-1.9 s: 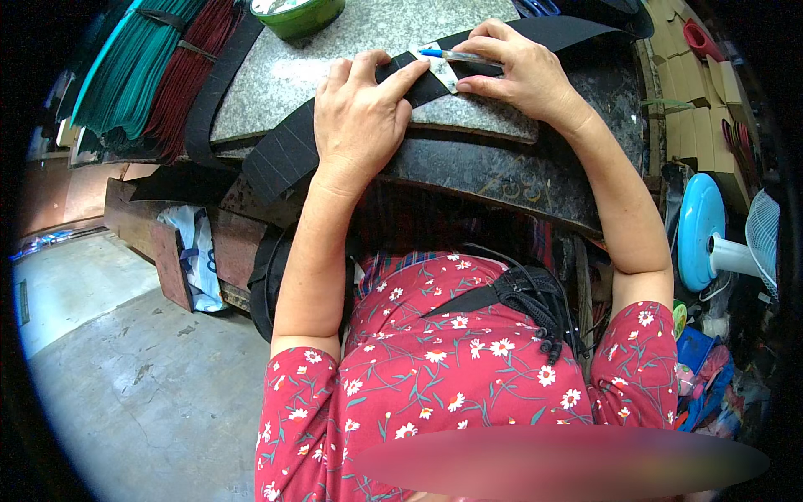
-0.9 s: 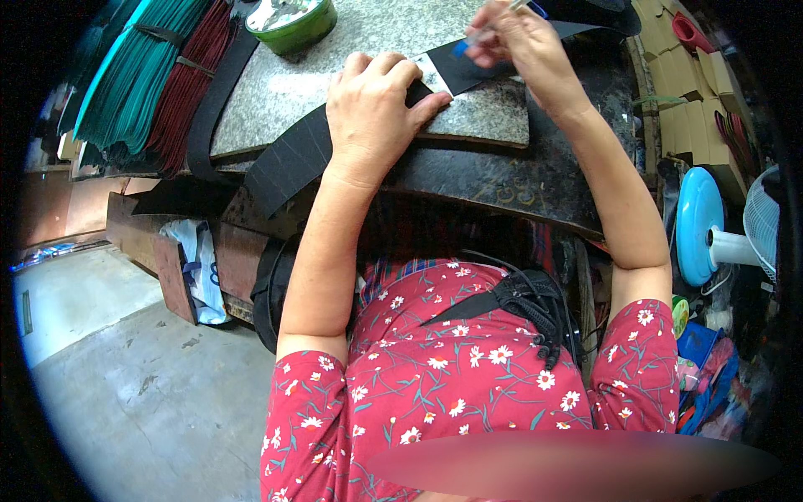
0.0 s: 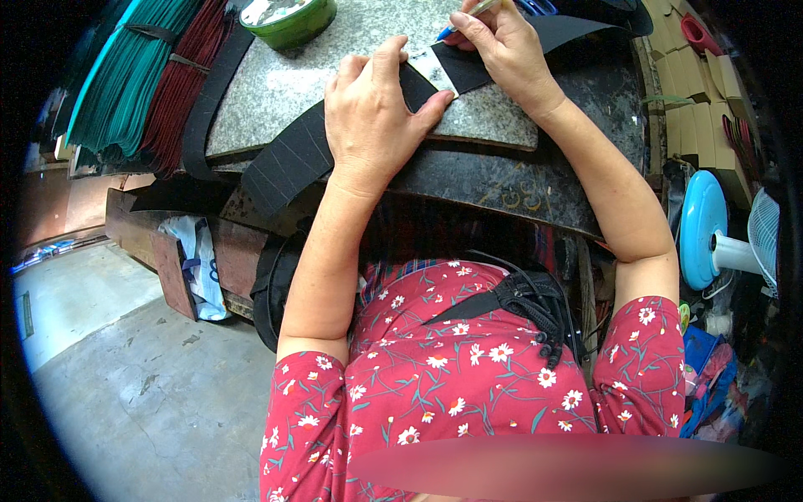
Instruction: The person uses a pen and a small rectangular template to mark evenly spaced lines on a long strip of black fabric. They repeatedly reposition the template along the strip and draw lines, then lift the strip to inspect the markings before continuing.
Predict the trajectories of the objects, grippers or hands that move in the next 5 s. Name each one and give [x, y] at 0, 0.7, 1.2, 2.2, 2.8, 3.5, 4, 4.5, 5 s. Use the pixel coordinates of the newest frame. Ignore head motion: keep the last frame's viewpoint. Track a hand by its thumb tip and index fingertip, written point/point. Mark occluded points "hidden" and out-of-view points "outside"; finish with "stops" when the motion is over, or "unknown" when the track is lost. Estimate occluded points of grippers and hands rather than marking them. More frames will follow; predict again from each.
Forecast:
clear ballpoint pen with blue ends: [474, 14] [462, 16] [462, 15] [470, 33] [478, 42] [456, 38] [456, 13] [427, 35] [418, 35]
left hand: [443, 97]/[405, 39] [442, 97]/[424, 63] [443, 96]/[424, 62] unknown
right hand: [454, 18]/[458, 22] [440, 26]/[447, 18] [437, 30]/[446, 21] [449, 58]/[449, 42] [459, 65]/[455, 54] [439, 55]/[432, 43] [431, 24]/[429, 31] [415, 48]/[412, 38] [435, 65]/[439, 43]

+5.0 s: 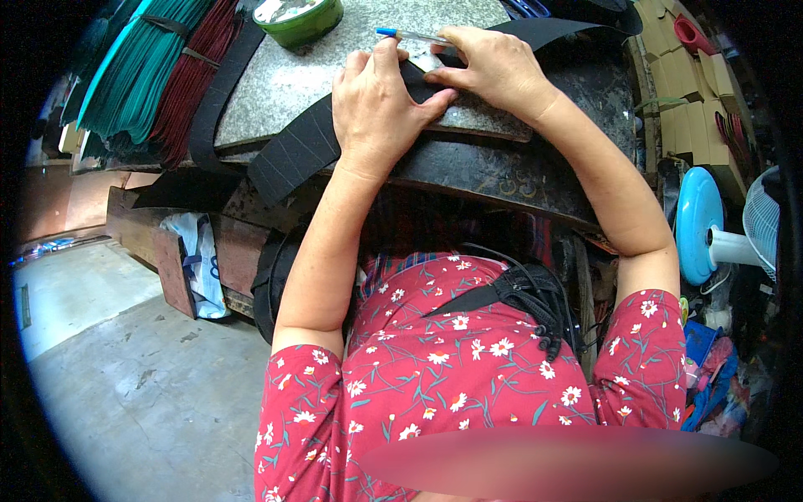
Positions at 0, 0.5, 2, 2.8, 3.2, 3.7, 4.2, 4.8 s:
clear ballpoint pen with blue ends: [419, 36] [458, 63] [464, 57] [465, 53] [466, 52] [471, 49] [473, 40] [477, 13]
small white rectangular template: [428, 63] [473, 58] [451, 67] stops
long black fabric strip with marked lines: [417, 82] [429, 75] [438, 76] stops
left hand: [441, 92]/[401, 48] [411, 83]/[399, 40] [435, 88]/[436, 65] [434, 87]/[439, 64] [435, 87]/[438, 65] [433, 87]/[436, 65] [436, 89]/[440, 66] [456, 86]/[437, 67]
right hand: [435, 64]/[439, 44] [471, 73]/[470, 52] [469, 78]/[463, 51] [471, 78]/[467, 52] [472, 74]/[467, 51] [475, 69]/[466, 54] [474, 58]/[467, 44] [458, 29]/[458, 30]

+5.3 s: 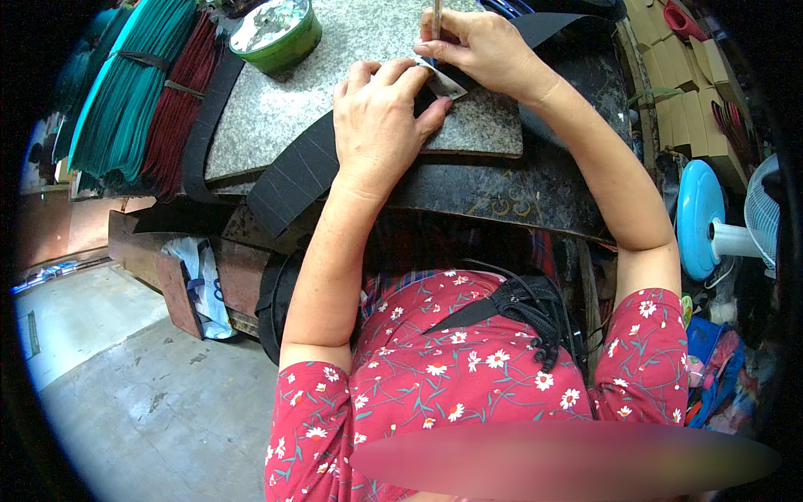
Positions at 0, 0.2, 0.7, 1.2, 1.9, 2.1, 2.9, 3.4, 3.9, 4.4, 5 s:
clear ballpoint pen with blue ends: [437, 25] [425, 20] [451, 35] [466, 42] [461, 45] [450, 43] [435, 33] [420, 44] [434, 58] [446, 48] [444, 47]
small white rectangular template: [442, 82] [442, 81] [441, 80] [441, 81] [430, 78] [433, 83] [424, 71] [429, 66] [442, 62] [451, 62] [451, 47]
long black fabric strip with marked lines: [424, 97] [424, 97] [424, 97] [424, 97] [424, 97] [424, 97] [424, 97] [424, 97] [334, 144] [371, 117] [348, 132]
left hand: [443, 103]/[426, 73] [442, 102]/[425, 72] [438, 101]/[425, 72] [440, 100]/[426, 72] [439, 101]/[410, 43] [438, 101]/[406, 44] [439, 100]/[400, 46] [442, 99]/[399, 51] [246, 175]/[225, 171] [273, 210]/[264, 198] [282, 219]/[266, 199]
right hand: [420, 48]/[428, 37] [408, 37]/[416, 32] [432, 57]/[434, 53] [447, 61]/[445, 60] [436, 68]/[432, 70] [428, 63]/[425, 62] [412, 53]/[405, 48] [438, 77]/[444, 47] [459, 57]/[436, 50] [454, 60]/[456, 45] [471, 60]/[453, 44]

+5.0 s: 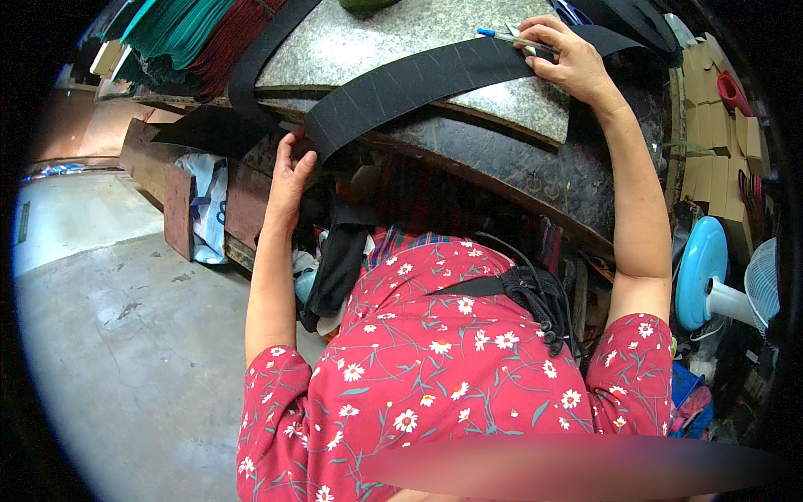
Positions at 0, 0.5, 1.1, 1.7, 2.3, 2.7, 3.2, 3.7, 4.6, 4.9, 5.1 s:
clear ballpoint pen with blue ends: [516, 40] [520, 45] [518, 48] [528, 45] [535, 40] stops
small white rectangular template: [522, 41] [525, 41] [526, 41] [531, 41] stops
long black fabric strip with marked lines: [414, 82] [405, 96] [391, 91] [360, 111] [345, 130] [348, 134] [353, 134] [353, 131] [368, 130] [372, 127] [383, 123]
left hand: [316, 150]/[303, 130] [327, 175]/[322, 158] [266, 154]/[247, 149] [228, 176]/[235, 190] [241, 215]/[253, 191] [253, 211]/[265, 193] [271, 207]/[274, 194] [278, 202]/[280, 183] [304, 178]/[303, 166] [307, 179]/[310, 154] [312, 156]/[318, 137]
right hand: [537, 59]/[524, 40] [546, 61]/[525, 44] [543, 60]/[525, 43] [544, 55]/[526, 35] [552, 51]/[533, 32] [552, 50]/[532, 32] [554, 50]/[533, 31] [553, 51]/[534, 31] [549, 51]/[532, 33] [550, 49]/[534, 33] [557, 55]/[533, 35]

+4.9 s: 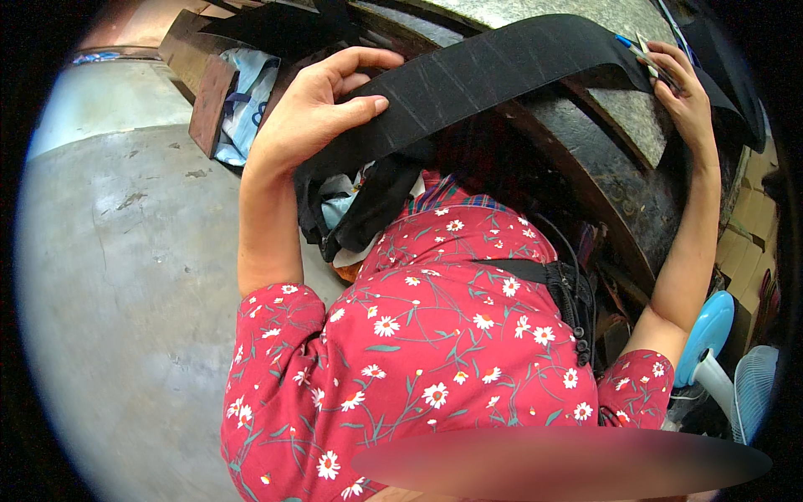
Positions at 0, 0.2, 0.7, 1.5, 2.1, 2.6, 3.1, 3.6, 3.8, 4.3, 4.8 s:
clear ballpoint pen with blue ends: [647, 60] [644, 60] [646, 63] [637, 72] [632, 78] [631, 79] [640, 62] [629, 66] [634, 63] [673, 63] [612, 71]
small white rectangular template: [646, 54] [645, 53] [647, 55] [638, 53] [629, 52] [631, 57] [644, 61] [640, 55] [639, 53] [631, 60] [611, 70]
long black fabric strip with marked lines: [483, 70] [492, 71] [500, 69] [510, 59] [530, 59] [554, 62] [584, 63] [585, 63] [594, 63] [593, 64] [588, 70]
left hand: [388, 98]/[396, 74] [402, 75]/[409, 59] [429, 77]/[424, 73] [457, 71]/[445, 63] [493, 64]/[431, 32] [472, 68]/[534, 47] [536, 87]/[566, 58] [533, 91]/[558, 64] [570, 101]/[593, 72] [552, 86]/[579, 68] [564, 75]/[576, 64]
right hand: [658, 75]/[649, 53] [661, 83]/[647, 54] [660, 84]/[648, 58] [661, 94]/[641, 62] [655, 96]/[634, 70] [645, 99]/[634, 70] [652, 84]/[644, 62] [647, 88]/[644, 64] [644, 85]/[644, 64] [654, 66]/[649, 57] [624, 99]/[625, 69]

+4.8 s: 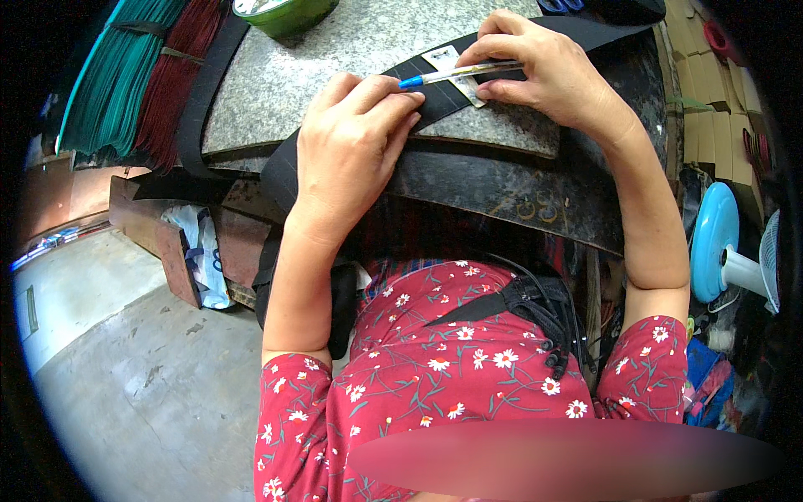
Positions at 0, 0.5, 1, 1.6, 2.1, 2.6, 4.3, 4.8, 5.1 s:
clear ballpoint pen with blue ends: [459, 73] [453, 60] [454, 56] [453, 52] [454, 55] [522, 30] [466, 35] [505, 5] [526, 1]
small white rectangular template: [457, 74] [446, 74] [446, 73] [446, 76] [446, 76] [447, 75] [436, 74] stops
left hand: [411, 117]/[414, 99] [409, 113]/[419, 84] [407, 122]/[436, 79] [405, 125]/[439, 83] [406, 126]/[440, 83] [411, 107]/[436, 78] [450, 103]/[402, 31] [454, 108]/[402, 34] [452, 110]/[402, 37]
right hand: [486, 92]/[471, 61] [471, 91]/[459, 49] [469, 88]/[460, 46] [471, 95]/[464, 52] [477, 100]/[468, 51] outside/[492, 28] [427, 62]/[421, 56] [466, 14]/[453, 15] [479, 9]/[471, 11]

